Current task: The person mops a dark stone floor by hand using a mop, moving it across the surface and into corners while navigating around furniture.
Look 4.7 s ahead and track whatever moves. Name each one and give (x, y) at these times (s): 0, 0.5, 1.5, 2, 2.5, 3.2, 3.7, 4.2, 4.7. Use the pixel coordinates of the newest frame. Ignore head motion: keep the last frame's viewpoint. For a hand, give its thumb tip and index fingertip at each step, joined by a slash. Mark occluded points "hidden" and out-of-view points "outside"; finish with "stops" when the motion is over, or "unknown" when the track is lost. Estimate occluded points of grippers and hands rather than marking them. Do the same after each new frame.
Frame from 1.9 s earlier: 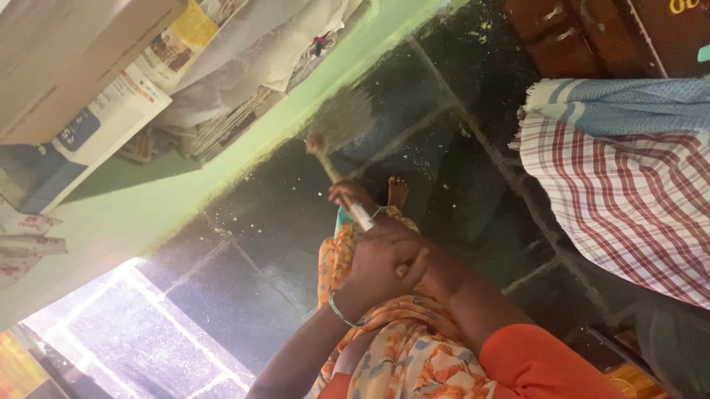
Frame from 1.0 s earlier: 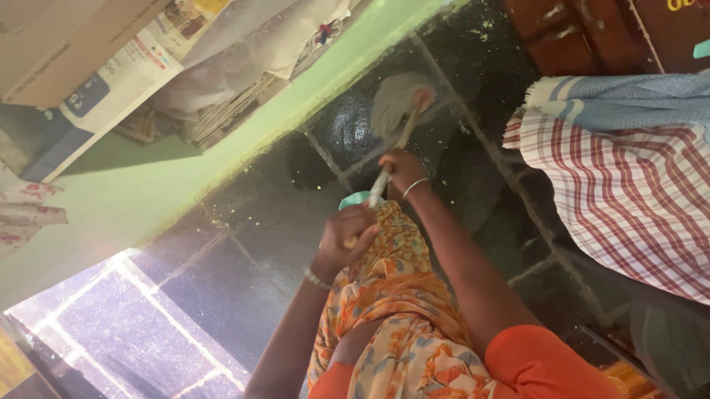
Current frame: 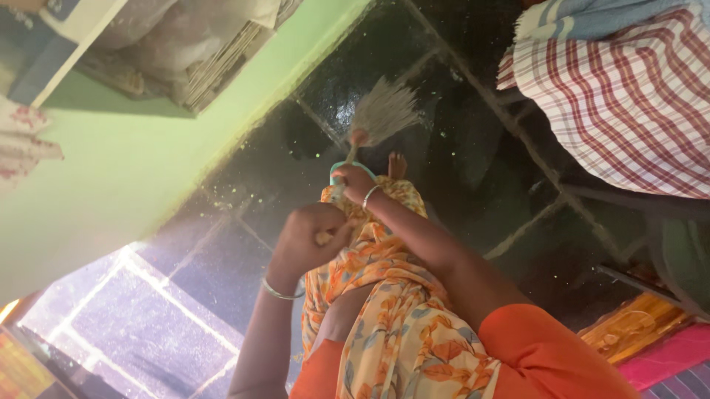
string mop with wooden handle: (354, 150) (383, 191) (500, 305) (454, 221) (398, 223) (450, 338) (381, 315) (270, 278) (179, 329)
left hand: (350, 227)/(342, 233) (302, 252)/(311, 251) (496, 345)/(500, 340) (437, 304)/(430, 303) (396, 323)/(392, 323) (427, 376)/(431, 371) (341, 381)/(336, 381) (275, 397)/outside outside
right hand: (341, 180)/(334, 176) (349, 210)/(346, 209) (467, 285)/(469, 278) (434, 219)/(428, 213) (385, 230)/(376, 227) (419, 327)/(422, 322) (370, 299)/(369, 296) (302, 272)/(294, 274) (245, 315)/(231, 323)

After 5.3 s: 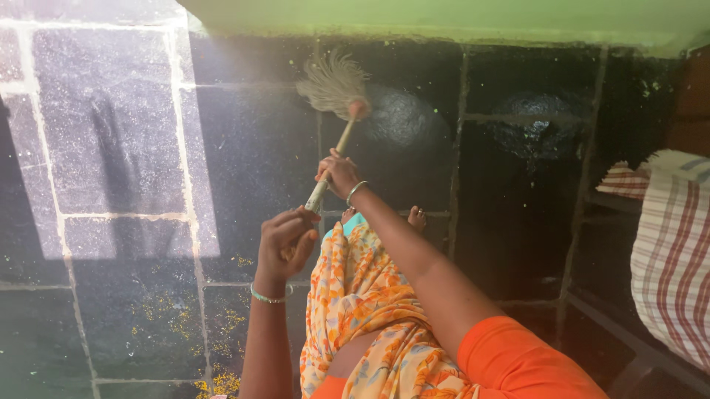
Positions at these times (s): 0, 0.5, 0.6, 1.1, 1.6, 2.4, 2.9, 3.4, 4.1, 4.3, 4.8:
string mop with wooden handle: (346, 133) (468, 225) (469, 237) (401, 192) (313, 177) (460, 296) (466, 340) (371, 259) (168, 197) (176, 195) (212, 193)
left hand: (318, 228)/(306, 238) (421, 254)/(416, 257) (428, 267)/(418, 269) (362, 262)/(346, 263) (287, 279)/(275, 284) (421, 322)/(424, 320) (442, 379)/(445, 375) (332, 339)/(326, 334) (106, 306)/(104, 307) (112, 289)/(108, 292) (140, 245)/(148, 240)
right hand: (317, 178)/(323, 175) (426, 230)/(429, 232) (428, 239)/(430, 240) (367, 205)/(364, 204) (297, 208)/(295, 207) (415, 280)/(419, 278) (429, 316)/(430, 312) (355, 254)/(352, 247) (207, 216)/(206, 214) (210, 211)/(206, 211) (227, 211)/(225, 207)

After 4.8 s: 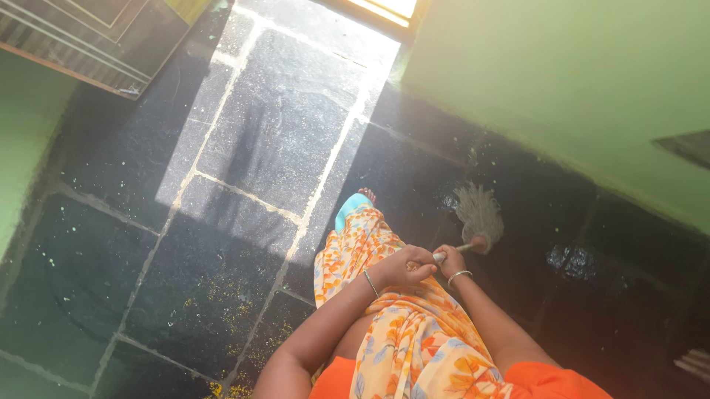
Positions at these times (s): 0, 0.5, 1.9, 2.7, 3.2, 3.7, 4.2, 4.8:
string mop with wooden handle: (469, 245) (388, 134) outside outside outside outside outside outside
left hand: (431, 269)/(431, 265) (372, 155)/(369, 160) outside outside outside outside outside outside
right hand: (432, 255)/(433, 251) (373, 163)/(371, 169) outside outside outside outside outside outside

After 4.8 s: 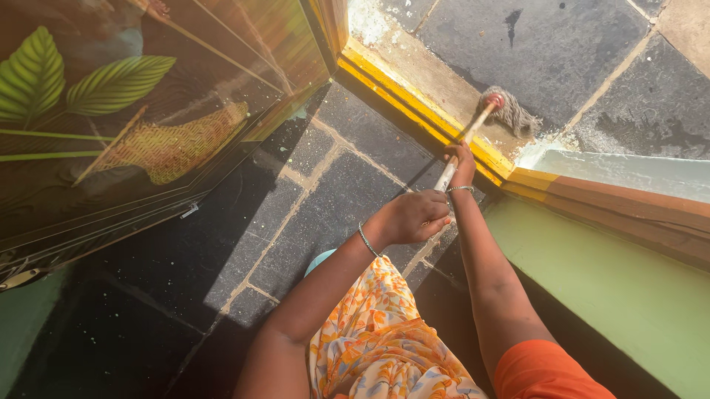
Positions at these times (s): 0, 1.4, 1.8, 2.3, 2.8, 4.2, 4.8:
string mop with wooden handle: (476, 125) (487, 207) (401, 192) (317, 183) (393, 260) (265, 250) (374, 328)
left hand: (446, 222)/(439, 220) (440, 296)/(431, 291) (365, 314)/(362, 311) (318, 311)/(310, 313) (338, 345)/(341, 335) (269, 376)/(266, 376) (317, 391)/(317, 382)
right hand: (453, 149)/(445, 146) (451, 215)/(453, 215) (375, 201)/(377, 201) (321, 209)/(317, 202) (378, 264)/(372, 260) (284, 258)/(282, 258) (357, 314)/(359, 307)

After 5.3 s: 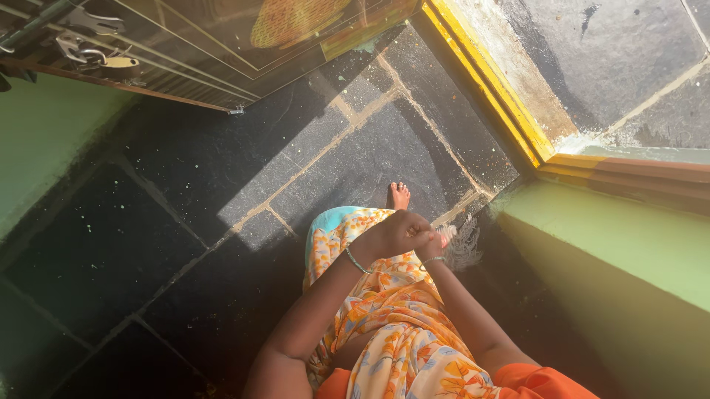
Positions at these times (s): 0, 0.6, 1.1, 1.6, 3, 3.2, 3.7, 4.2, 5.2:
string mop with wooden handle: (446, 235) (319, 105) (309, 140) (398, 227) (381, 268) (425, 298) (518, 384) outside (270, 272)
left hand: (429, 238)/(424, 237) (336, 207)/(330, 212) (283, 221)/(289, 223) (359, 266)/(355, 266) (339, 348)/(337, 344) (361, 353)/(360, 353) outside outside (228, 381)/(230, 381)
right hand: (415, 226)/(409, 220) (328, 154)/(320, 144) (315, 174)/(309, 171) (382, 233)/(382, 228) (340, 263)/(342, 256) (376, 282)/(376, 273) (475, 360)/(478, 350) (444, 385)/(452, 379) (259, 281)/(248, 272)

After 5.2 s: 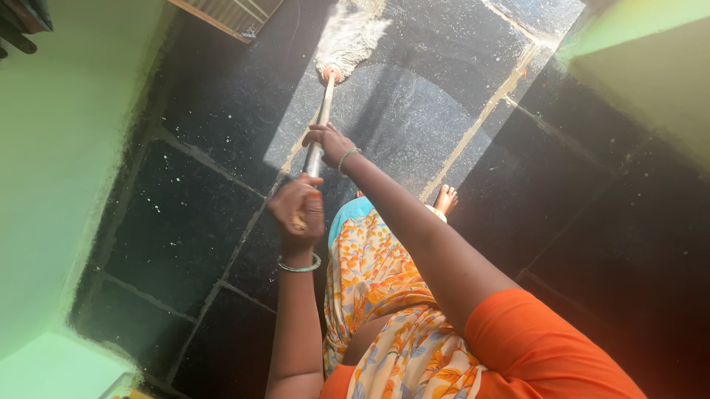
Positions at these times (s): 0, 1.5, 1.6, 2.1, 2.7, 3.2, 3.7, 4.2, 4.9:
string mop with wooden handle: (327, 103) (506, 212) (503, 196) (411, 67) (230, 92) (350, 142) (500, 239) (478, 360) (543, 342)
left hand: (314, 188)/(318, 202) (478, 244)/(470, 241) (479, 230)/(468, 227) (373, 154)/(369, 160) (168, 186)/(200, 183) (216, 164)/(241, 176) (444, 225)/(439, 239) (497, 342)/(484, 342) (549, 378)/(537, 367)
right hand: (320, 152)/(305, 144) (478, 211)/(473, 212) (472, 199)/(471, 196) (400, 111)/(392, 107) (252, 142)/(242, 140) (315, 165)/(320, 157) (448, 227)/(452, 224) (442, 316)/(446, 310) (488, 300)/(489, 300)

